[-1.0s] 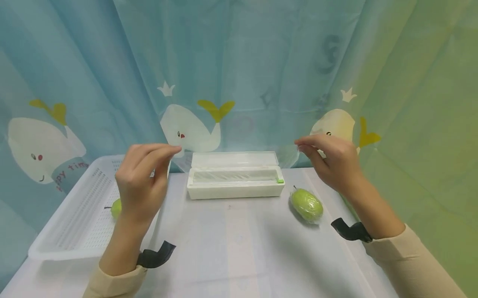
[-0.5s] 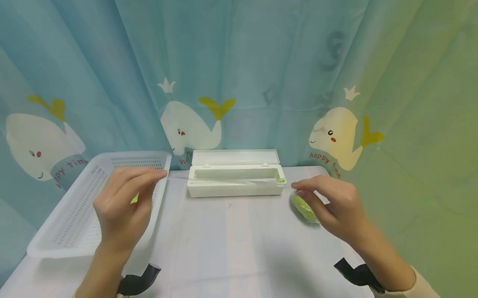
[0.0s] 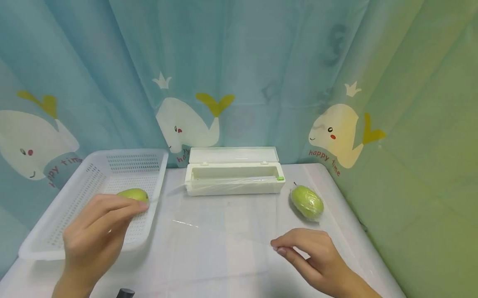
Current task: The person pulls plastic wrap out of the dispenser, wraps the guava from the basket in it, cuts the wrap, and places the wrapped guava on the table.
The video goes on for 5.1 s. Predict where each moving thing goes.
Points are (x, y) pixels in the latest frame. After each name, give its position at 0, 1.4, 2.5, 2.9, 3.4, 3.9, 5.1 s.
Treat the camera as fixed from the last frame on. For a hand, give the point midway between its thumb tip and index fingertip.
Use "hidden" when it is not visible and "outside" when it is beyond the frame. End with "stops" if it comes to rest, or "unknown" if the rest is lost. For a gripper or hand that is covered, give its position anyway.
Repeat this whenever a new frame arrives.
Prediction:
clear plastic wrap sheet: (223, 211) (229, 234) (231, 238) (229, 240) (230, 239) (231, 240) (232, 235)
left hand: (137, 210) (174, 294) (180, 289) (181, 285) (190, 266) (210, 209) (199, 193)
right hand: (278, 251) (273, 286) (271, 296) (270, 293) (267, 277) (259, 211) (273, 194)

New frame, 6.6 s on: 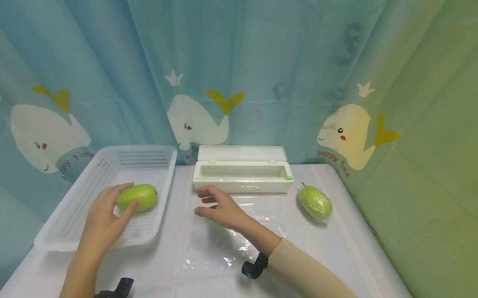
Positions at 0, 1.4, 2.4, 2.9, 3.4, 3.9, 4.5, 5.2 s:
green guava with stem: (137, 198) (132, 207) (126, 199) (159, 204) (199, 209) (229, 213) (247, 219) (248, 221)
left hand: (135, 193) (129, 208) (124, 202) (157, 207) (197, 212) (227, 215) (243, 218) (240, 220)
right hand: (193, 200) (133, 214) (134, 201) (163, 207) (203, 214) (233, 218) (251, 223) (252, 225)

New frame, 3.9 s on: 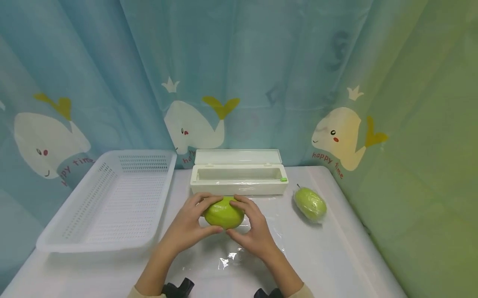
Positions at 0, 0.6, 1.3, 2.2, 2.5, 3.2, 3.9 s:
green guava with stem: (224, 213) (242, 219) (243, 221) stops
left hand: (222, 215) (238, 218) (236, 221) stops
right hand: (228, 218) (246, 223) stops

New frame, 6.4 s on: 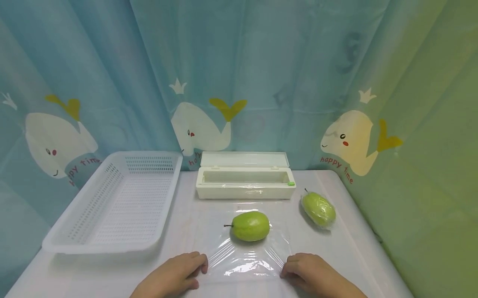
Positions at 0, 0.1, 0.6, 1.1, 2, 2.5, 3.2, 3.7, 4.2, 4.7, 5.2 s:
clear plastic wrap sheet: (243, 243) (243, 242) (243, 243) (243, 242) (252, 229) (253, 225) (253, 223) (251, 220) (247, 220) (242, 219) (245, 218)
left hand: (200, 282) (200, 282) (204, 280) (221, 273) (260, 244) (258, 233) (257, 230) (254, 222) (247, 214) (249, 252) (243, 224)
right hand: (285, 279) (285, 278) (287, 280) (287, 270) (278, 230) (273, 217) (270, 210) (265, 216) (254, 223) stops

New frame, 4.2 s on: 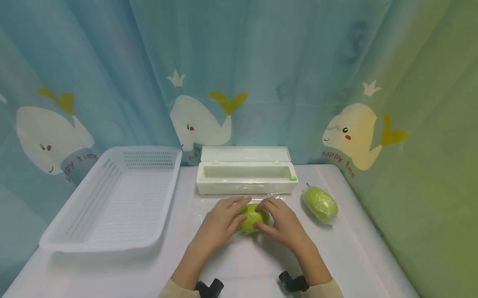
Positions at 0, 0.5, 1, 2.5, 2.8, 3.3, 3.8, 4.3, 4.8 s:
left hand: (249, 211) (251, 248) (245, 220) (246, 214) (245, 215) (241, 215) (241, 207) (239, 197) (250, 213)

